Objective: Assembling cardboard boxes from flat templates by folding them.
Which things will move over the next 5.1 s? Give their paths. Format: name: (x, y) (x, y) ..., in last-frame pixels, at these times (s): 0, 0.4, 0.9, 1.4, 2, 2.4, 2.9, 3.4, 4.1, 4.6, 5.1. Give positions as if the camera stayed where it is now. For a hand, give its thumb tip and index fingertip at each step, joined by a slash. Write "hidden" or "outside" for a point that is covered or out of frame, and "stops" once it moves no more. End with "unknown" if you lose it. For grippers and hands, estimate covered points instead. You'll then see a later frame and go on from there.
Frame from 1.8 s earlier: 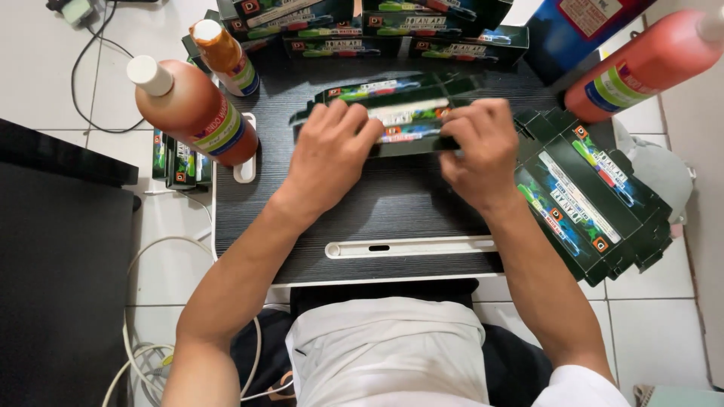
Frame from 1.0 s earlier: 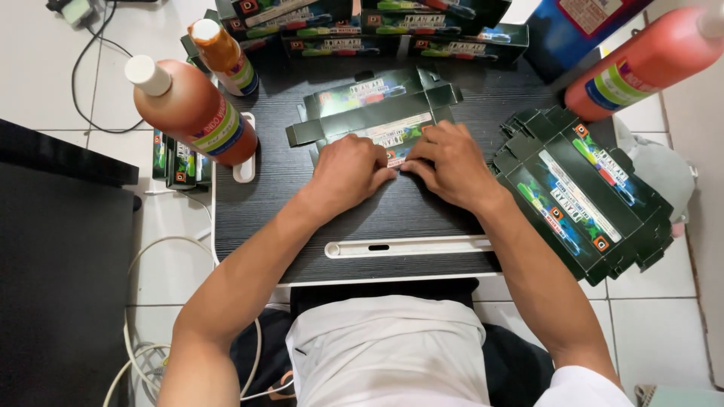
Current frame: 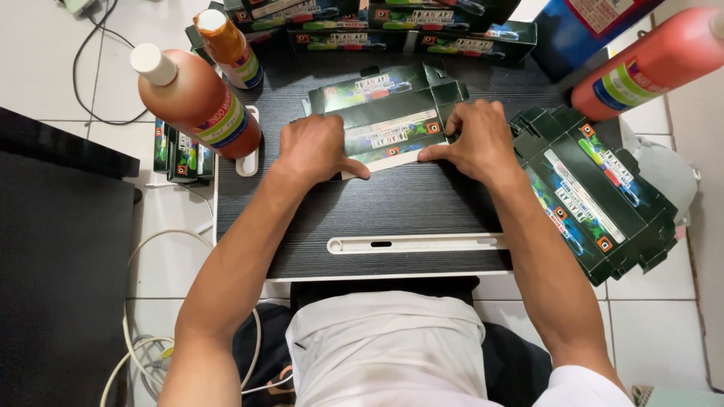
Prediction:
flat cardboard box template, dark green print with white reverse: (380, 118) (379, 120) (379, 121) (379, 122) (390, 115) (424, 105) (416, 154) (421, 168) stops
left hand: (365, 177)/(333, 143) (355, 182)/(322, 141) (351, 189)/(322, 149) (367, 181)/(336, 146) (388, 157)/(386, 142) (389, 112)/(373, 97) (366, 112)/(366, 97) (375, 135)/(375, 121) (378, 136)/(364, 127) (381, 136)/(368, 124) (380, 139)/(365, 116)
right hand: (424, 160)/(451, 138) (434, 161)/(464, 139) (422, 159)/(461, 144) (426, 165)/(462, 138) (436, 133)/(461, 124) (475, 102)/(489, 62) (436, 137)/(464, 94) (396, 137)/(398, 115) (397, 130)/(387, 113) (397, 129)/(385, 113) (400, 126)/(391, 111)

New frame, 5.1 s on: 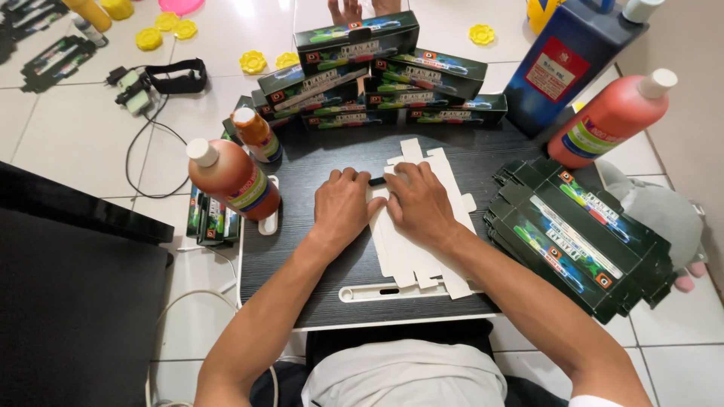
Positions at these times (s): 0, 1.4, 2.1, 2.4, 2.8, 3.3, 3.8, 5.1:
left hand: (379, 201)/(365, 182) (368, 185)/(363, 159) (359, 190)/(371, 187) (363, 194)/(369, 191) (364, 195)/(365, 193) (363, 196)/(366, 192) (363, 194)/(365, 193) (361, 194)/(366, 183)
right hand: (393, 189)/(386, 177) (392, 204)/(400, 178) (391, 199)/(387, 185) (385, 202)/(376, 185) (387, 199)/(381, 184) (381, 202)/(375, 185) (387, 195)/(384, 178) (387, 197)/(383, 181)

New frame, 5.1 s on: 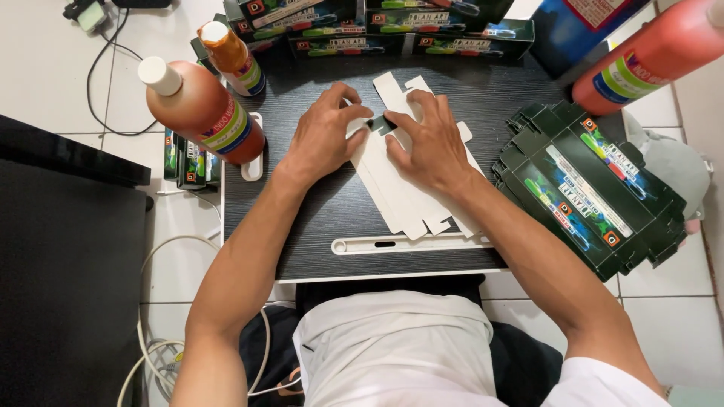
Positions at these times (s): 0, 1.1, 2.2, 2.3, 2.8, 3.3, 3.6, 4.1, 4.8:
flat cardboard box template, dark green print with white reverse: (415, 162) (396, 158) (401, 169) (404, 170) (410, 173) stops
left hand: (362, 132)/(368, 119) (353, 107)/(351, 96) (358, 111)/(369, 99) (361, 116)/(367, 111) (370, 132)/(377, 127) (370, 133)/(373, 129) (367, 132)/(370, 131) (369, 133)/(370, 133) (376, 135)/(379, 124)
right hand: (392, 136)/(388, 117) (393, 135)/(406, 96) (395, 132)/(394, 129) (395, 134)/(398, 135) (395, 136)/(387, 125) (396, 127)/(390, 120) (396, 123)/(393, 113) (394, 132)/(385, 122) (405, 124)/(393, 115)

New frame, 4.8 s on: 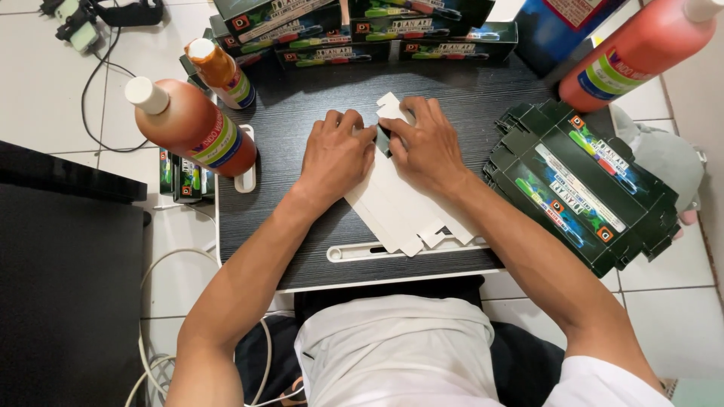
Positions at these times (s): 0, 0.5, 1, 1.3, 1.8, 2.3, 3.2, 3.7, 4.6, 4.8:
left hand: (368, 145)/(371, 134) (380, 156)/(365, 127) (366, 117)/(362, 86) (353, 113)/(340, 75) (379, 137)/(378, 112) (385, 138)/(384, 133) (378, 144)/(375, 137) (374, 137)/(373, 140) (348, 125)/(339, 95) (350, 125)/(344, 97)
right hand: (396, 133)/(384, 125) (400, 131)/(385, 118) (393, 123)/(408, 86) (400, 122)/(397, 96) (398, 127)/(397, 111) (405, 139)/(392, 127) (410, 128)/(397, 117) (407, 130)/(392, 124) (397, 129)/(401, 107) (387, 139)/(395, 134)

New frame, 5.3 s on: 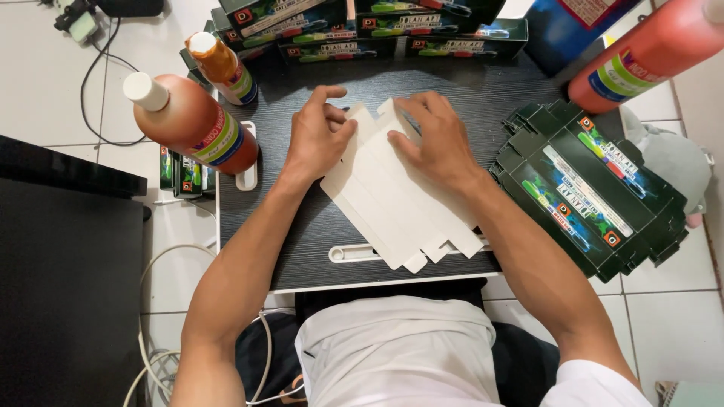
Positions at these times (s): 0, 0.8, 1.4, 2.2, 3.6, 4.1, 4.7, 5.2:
flat cardboard box template, dark green print with white reverse: (398, 187) (401, 188) (411, 180) (417, 176) (419, 177) (422, 175) (418, 178) (408, 176)
left hand: (349, 126)/(340, 94) (369, 163)/(370, 150) (371, 136)/(346, 98) (374, 155)/(370, 142) (381, 151)/(360, 146) (377, 156)/(357, 154) (379, 146)/(365, 133) (355, 123)/(346, 93)
right hand: (392, 134)/(396, 105) (404, 127)/(400, 103) (394, 196)/(387, 155) (393, 157)/(382, 132) (388, 152)/(366, 134) (397, 140)/(381, 132) (393, 136)/(380, 124) (395, 138)/(401, 109)

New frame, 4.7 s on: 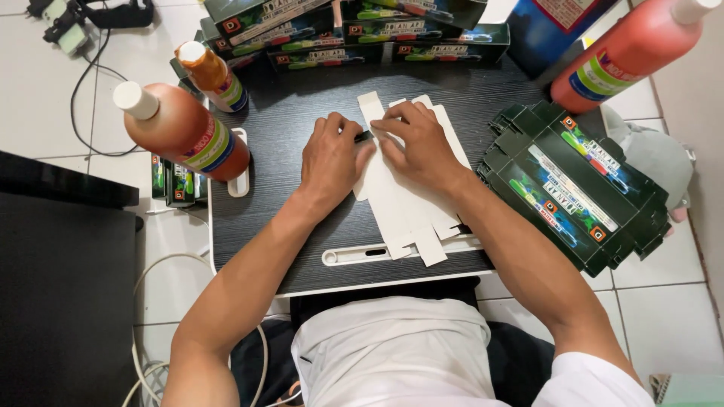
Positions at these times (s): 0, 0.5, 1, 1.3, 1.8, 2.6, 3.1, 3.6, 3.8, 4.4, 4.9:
left hand: (370, 148)/(356, 135) (345, 126)/(336, 96) (353, 134)/(359, 122) (351, 130)/(353, 123) (362, 146)/(364, 143) (369, 152)/(360, 139) (370, 150)/(354, 147) (369, 153)/(356, 146) (368, 153)/(354, 147) (367, 152)/(359, 121) (354, 126)/(358, 96)
right hand: (383, 138)/(370, 127) (386, 139)/(391, 111) (392, 138)/(387, 115) (389, 138)/(385, 114) (390, 129)/(379, 123) (378, 147)/(370, 133) (378, 143)/(376, 131) (379, 147)/(368, 134) (378, 145)/(371, 130) (395, 119)/(386, 109) (398, 130)/(393, 111)

